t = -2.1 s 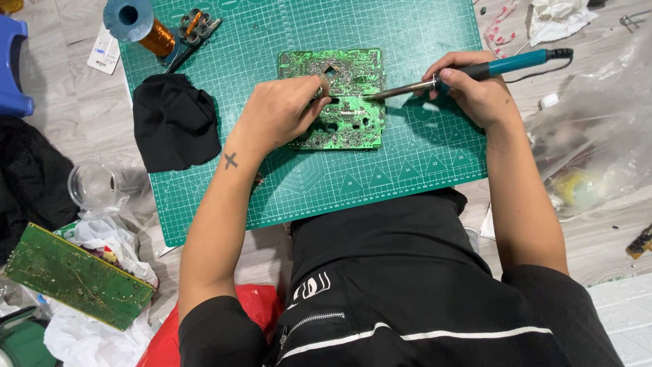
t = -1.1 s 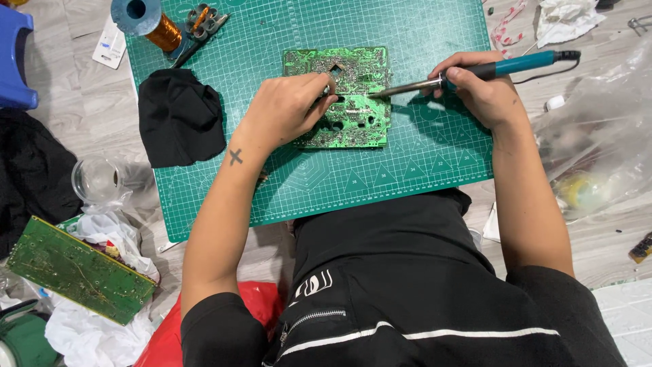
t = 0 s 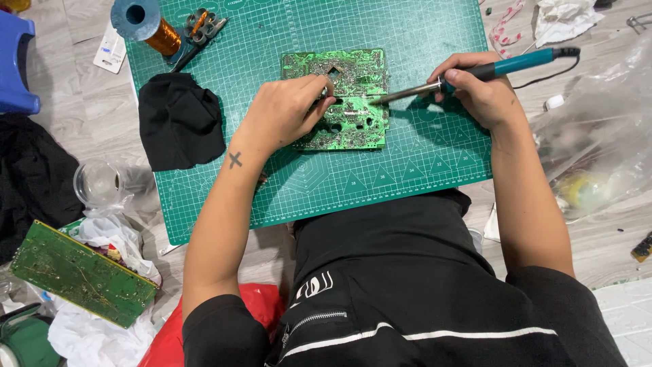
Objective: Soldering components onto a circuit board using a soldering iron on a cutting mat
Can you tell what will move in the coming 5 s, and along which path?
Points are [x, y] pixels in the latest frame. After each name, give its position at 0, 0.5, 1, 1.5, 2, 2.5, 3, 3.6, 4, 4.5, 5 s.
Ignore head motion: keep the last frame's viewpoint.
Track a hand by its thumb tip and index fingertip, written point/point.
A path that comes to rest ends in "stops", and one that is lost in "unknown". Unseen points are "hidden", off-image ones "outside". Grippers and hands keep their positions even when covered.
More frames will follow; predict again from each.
right hand: [443, 76]/[430, 80] [445, 76]/[432, 83] [446, 76]/[434, 81] [447, 75]/[433, 81] [448, 75]/[434, 81] [448, 74]/[434, 82] [450, 75]/[437, 83] [450, 73]/[436, 79] [451, 68]/[438, 77] stops

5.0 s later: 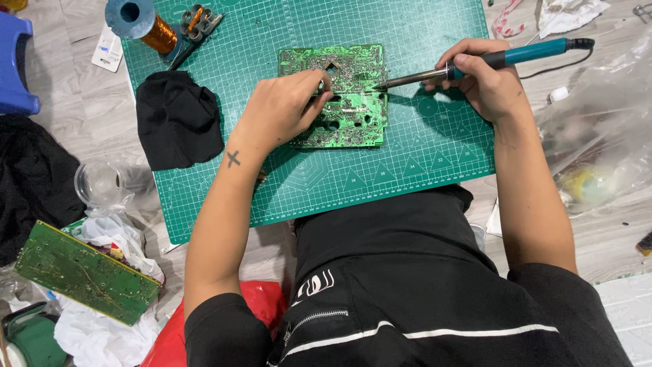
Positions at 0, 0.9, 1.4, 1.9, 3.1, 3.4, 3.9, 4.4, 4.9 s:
teal-handled soldering iron: [485, 63] [486, 62] [488, 60] [489, 60] [479, 64] [480, 73] [460, 209] [433, 303] [418, 312]
green circuit board with cut-out holes: [333, 96] [331, 97] [331, 96] [328, 95] [323, 96] [324, 96] [332, 93] [338, 103] [318, 103]
metal tweezers: [320, 89] [318, 89] [318, 90] [318, 92] [324, 90] [314, 88] [319, 78] [318, 84] [295, 85]
left hand: [324, 92]/[320, 91] [325, 93]/[321, 93] [327, 94]/[313, 94] [327, 96]/[307, 96] [331, 97]/[310, 99] [330, 94]/[312, 92] [326, 92]/[331, 82] [332, 91]/[341, 91] [308, 93]/[320, 89]
right hand: [450, 60]/[439, 68] [453, 61]/[440, 70] [455, 58]/[441, 70] [455, 56]/[442, 67] [449, 55]/[436, 66] [451, 63]/[441, 59] [413, 205]/[417, 194] [410, 277]/[389, 278] [401, 226]/[399, 217]

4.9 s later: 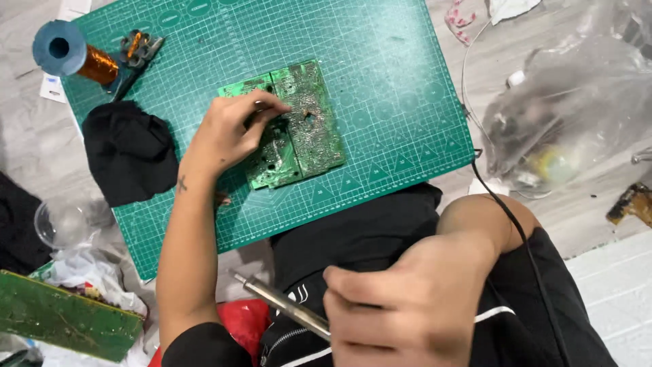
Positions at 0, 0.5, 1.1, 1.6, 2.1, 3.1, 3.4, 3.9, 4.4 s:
teal-handled soldering iron: [372, 349] [455, 161] [428, 129] [420, 128] [436, 130] [427, 144] stops
green circuit board with cut-out holes: [284, 124] [292, 126] [294, 127] [297, 130] [305, 130] stops
metal tweezers: [259, 108] [276, 103] [279, 107] [288, 113] [293, 114] [295, 111] stops
left hand: [274, 115]/[284, 111] [286, 112]/[296, 106] [291, 115]/[301, 112] [299, 121]/[298, 121] [306, 122]/[308, 121] [307, 122]/[309, 116] stops
right hand: [352, 262]/[357, 247] [416, 155]/[397, 147] [400, 124]/[388, 129] [393, 123]/[380, 129] [408, 128]/[396, 136] [403, 141]/[391, 142] [399, 146]/[386, 147] [396, 147]/[386, 151] [396, 145]/[386, 153]

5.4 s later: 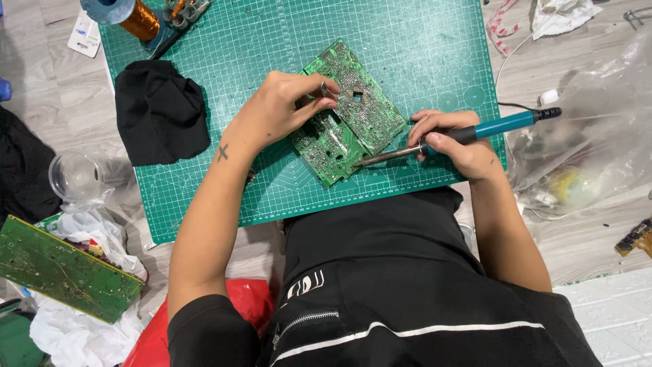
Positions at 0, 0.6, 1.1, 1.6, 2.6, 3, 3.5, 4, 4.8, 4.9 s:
teal-handled soldering iron: [456, 137] [458, 135] [460, 134] [463, 131] [464, 126] [462, 127] [455, 132] stops
right hand: [427, 134]/[413, 144] [427, 132]/[414, 142] [432, 129]/[417, 136] [436, 125]/[422, 133] [437, 120]/[421, 130] [435, 121]/[420, 130] [432, 128]/[418, 129] [428, 128]/[415, 131] stops

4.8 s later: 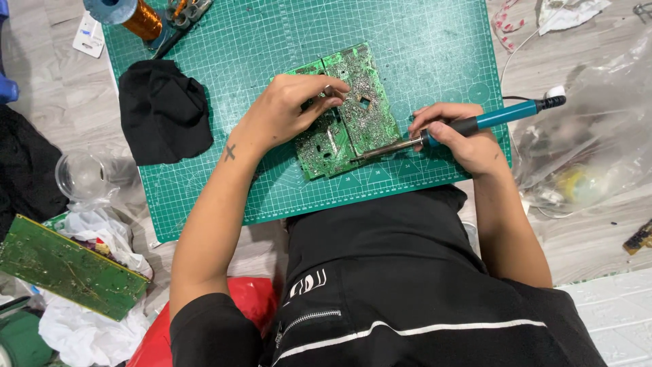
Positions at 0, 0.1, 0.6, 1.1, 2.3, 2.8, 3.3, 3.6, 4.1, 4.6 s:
teal-handled soldering iron: [457, 128] [458, 129] [453, 128] [452, 128] [451, 125] [451, 127] [443, 143] [442, 150] [447, 156] [447, 159]
left hand: [341, 101]/[351, 90] [340, 101]/[350, 90] [338, 100]/[346, 91] [338, 99]/[346, 91] [338, 99]/[345, 93] [338, 97]/[343, 90] [333, 94]/[334, 79] [332, 95]/[335, 70] [328, 96]/[332, 57] [331, 96]/[331, 64]
right hand: [427, 125]/[412, 129] [427, 125]/[414, 130] [422, 125]/[410, 128] [420, 125]/[408, 127] [417, 125]/[405, 127] [417, 125]/[404, 124] [406, 152]/[406, 134] [400, 163]/[402, 141] [402, 151]/[405, 147] [402, 153]/[398, 148]

